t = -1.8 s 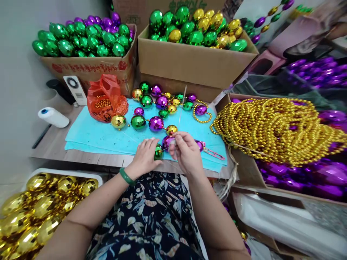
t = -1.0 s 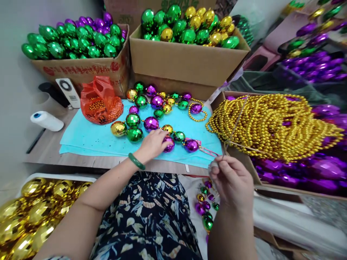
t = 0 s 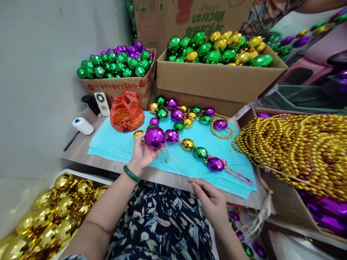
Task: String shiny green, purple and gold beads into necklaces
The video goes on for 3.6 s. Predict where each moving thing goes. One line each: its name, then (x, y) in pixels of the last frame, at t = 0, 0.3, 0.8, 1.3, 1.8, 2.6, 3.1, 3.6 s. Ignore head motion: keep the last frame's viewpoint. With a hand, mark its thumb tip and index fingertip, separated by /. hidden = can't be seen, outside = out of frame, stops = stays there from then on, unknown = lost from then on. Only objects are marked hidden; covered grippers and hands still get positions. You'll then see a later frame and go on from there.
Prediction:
long beading needle: (176, 163) (177, 163) (178, 164) (177, 164) (179, 165) (184, 172) (184, 173) hidden
large purple faceted bead: (155, 138) (154, 138) (152, 138) (149, 139) (155, 142) (171, 158) (172, 159) (178, 162)
left hand: (147, 131)/(158, 132) (146, 131)/(157, 132) (145, 134)/(152, 132) (142, 136)/(148, 133) (151, 142)/(155, 135) (170, 172)/(169, 143) (171, 173)/(171, 144) (176, 155)/(181, 150)
right hand: (193, 183)/(188, 182) (193, 184)/(189, 182) (196, 185)/(192, 184) (195, 184)/(191, 182) (194, 182)/(190, 181) (187, 176)/(183, 176) (187, 176)/(183, 176) (182, 167)/(180, 170)

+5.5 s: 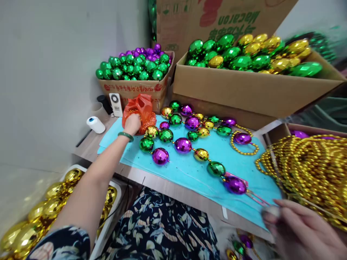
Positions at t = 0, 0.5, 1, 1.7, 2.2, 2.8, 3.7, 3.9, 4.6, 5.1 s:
long beading needle: (255, 196) (203, 162) (195, 169) (191, 178) (192, 177) (193, 178) (214, 177) (217, 178) (211, 176) (206, 177)
gold faceted bead: (203, 132) (203, 132) (203, 132) (203, 132) (203, 132) (203, 132) (209, 136) (206, 137) (191, 143) (186, 144)
tiny gold spacer bead: hidden hidden (161, 132) (177, 153) (176, 149) (186, 160) (229, 203) (233, 205) (224, 202) (220, 203)
left hand: (141, 120)/(142, 121) (146, 116)/(144, 114) (160, 135)/(160, 130) (177, 152)/(177, 149) (175, 150)/(175, 146) (188, 162)/(184, 147) (210, 139)/(218, 137) (213, 140)/(219, 137) (193, 137)/(199, 140) (185, 138)/(191, 141)
right hand: (266, 205)/(266, 198) (216, 186)/(212, 185) (212, 193)/(207, 194) (211, 201)/(204, 202) (212, 200)/(204, 201) (206, 198)/(200, 198) (233, 206)/(227, 208) (236, 207)/(231, 209) (228, 207)/(225, 208) (223, 208)/(221, 210)

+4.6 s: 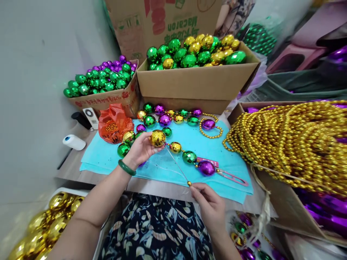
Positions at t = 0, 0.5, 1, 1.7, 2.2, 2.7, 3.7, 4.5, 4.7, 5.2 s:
long beading needle: (177, 163) (172, 166) (173, 167) (166, 155) hidden hidden hidden (174, 165) (174, 166) (173, 160)
gold faceted bead: (158, 139) (152, 140) (158, 150) (172, 164) (162, 171) (165, 172) (195, 180) (187, 181) (185, 181) (177, 176)
tiny gold spacer bead: (189, 183) (185, 185) (182, 179) hidden hidden hidden hidden hidden hidden hidden
tiny gold spacer bead: hidden hidden hidden hidden hidden hidden hidden (165, 153) (166, 160) hidden
left hand: (153, 133)/(160, 134) (147, 135)/(153, 137) (159, 157)/(161, 140) (128, 137)/(127, 140) (123, 121)/(122, 121) (122, 122)/(121, 122) (170, 160)/(174, 159) (165, 153)/(165, 150) (167, 156)/(164, 147) (176, 159)/(175, 160)
right hand: (191, 187)/(190, 189) (187, 189)/(186, 192) (182, 182)/(182, 183) (176, 173)/(178, 174) (171, 176)/(171, 181) (175, 179)/(175, 183) (202, 193)/(202, 193) (195, 194)/(194, 194) (194, 193)/(193, 193) (186, 180)/(185, 177)

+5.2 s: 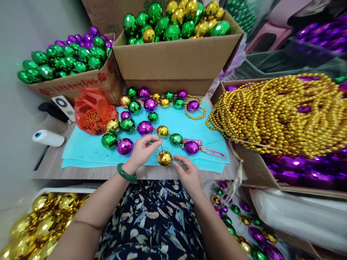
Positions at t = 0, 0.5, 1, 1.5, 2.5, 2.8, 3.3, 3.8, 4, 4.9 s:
long beading needle: (160, 143) (167, 132) (245, 144) (263, 149) (198, 143) (164, 149) (165, 153) (168, 155) (171, 158) (164, 146)
gold faceted bead: (165, 158) (165, 162) (168, 163) (158, 159) (138, 153) stops
green faceted bead: (153, 117) (153, 117) (153, 117) (153, 117) (160, 117) (138, 130) (135, 135) (148, 144) (155, 148) (177, 159)
tiny gold spacer bead: hidden hidden (154, 145) (154, 145) (154, 145) (154, 145) (154, 145) hidden hidden (151, 130)
left hand: (163, 142)/(161, 144) (169, 134)/(168, 133) (171, 168)/(175, 158) (145, 160)/(146, 152) (160, 117)/(161, 109) (133, 130)/(138, 124) (132, 138)/(137, 126) (149, 155)/(151, 133) (154, 163)/(159, 137) (150, 129)/(153, 128)
right hand: (173, 161)/(173, 158) (171, 155)/(171, 156) (266, 163)/(261, 161) (294, 155)/(303, 161) (205, 164)/(202, 163) (183, 167)/(181, 167) (183, 168)/(181, 168) (181, 165)/(179, 165) (179, 164)/(178, 165) (184, 165)/(183, 167)

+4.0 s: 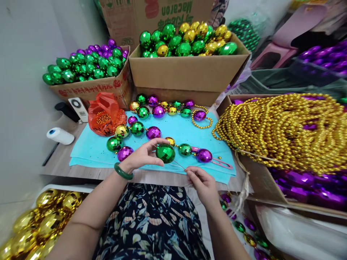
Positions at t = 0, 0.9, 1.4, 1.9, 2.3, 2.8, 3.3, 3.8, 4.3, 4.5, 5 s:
long beading needle: (178, 165) (172, 152) (171, 151) (170, 151) (171, 152) (165, 150) (158, 148) (158, 150) (158, 151) (161, 153) hidden
green faceted bead: (165, 153) (185, 166) (183, 165) (181, 164) (181, 162) (174, 165) (173, 163) (171, 165) (171, 165) (170, 164) (173, 165)
purple faceted bead: (132, 121) (132, 121) (132, 121) (132, 121) (132, 121) (131, 122) (140, 120) (145, 135) (142, 134) (150, 141) (157, 146)
tiny gold spacer bead: hidden (160, 136) (159, 136) (160, 137) (162, 138) (165, 159) (166, 156) (163, 155) (163, 156) (162, 155) hidden
left hand: (164, 167)/(170, 142) (160, 135)/(163, 134) (158, 134)/(160, 134) (158, 137)/(158, 131) (161, 136)/(160, 125) (140, 116)/(133, 114) (140, 114)/(139, 116) (146, 132)/(142, 128) (149, 134)/(141, 128) (160, 144)/(143, 131) (170, 152)/(143, 127)
right hand: (187, 171)/(185, 171) (192, 173)/(190, 175) (190, 172)/(189, 175) (188, 172)/(187, 175) (188, 169)/(186, 172) (181, 171)/(179, 174) stops

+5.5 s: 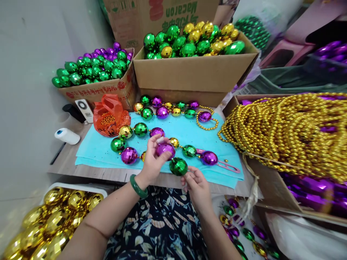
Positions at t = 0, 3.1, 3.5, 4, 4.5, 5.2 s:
long beading needle: hidden hidden (239, 97) (247, 93) (334, 70) outside
green faceted bead: (178, 166) (127, 141) (131, 155) stops
purple faceted bead: (165, 151) (148, 157) stops
left hand: (172, 151)/(162, 135) (142, 154)/(149, 145) (213, 171)/(221, 157) (185, 167)/(188, 168) (172, 168)/(183, 160) (163, 166)/(164, 168)
right hand: (184, 172)/(185, 169) outside (256, 149)/(249, 155) (246, 133)/(242, 139) (299, 128)/(293, 135) outside

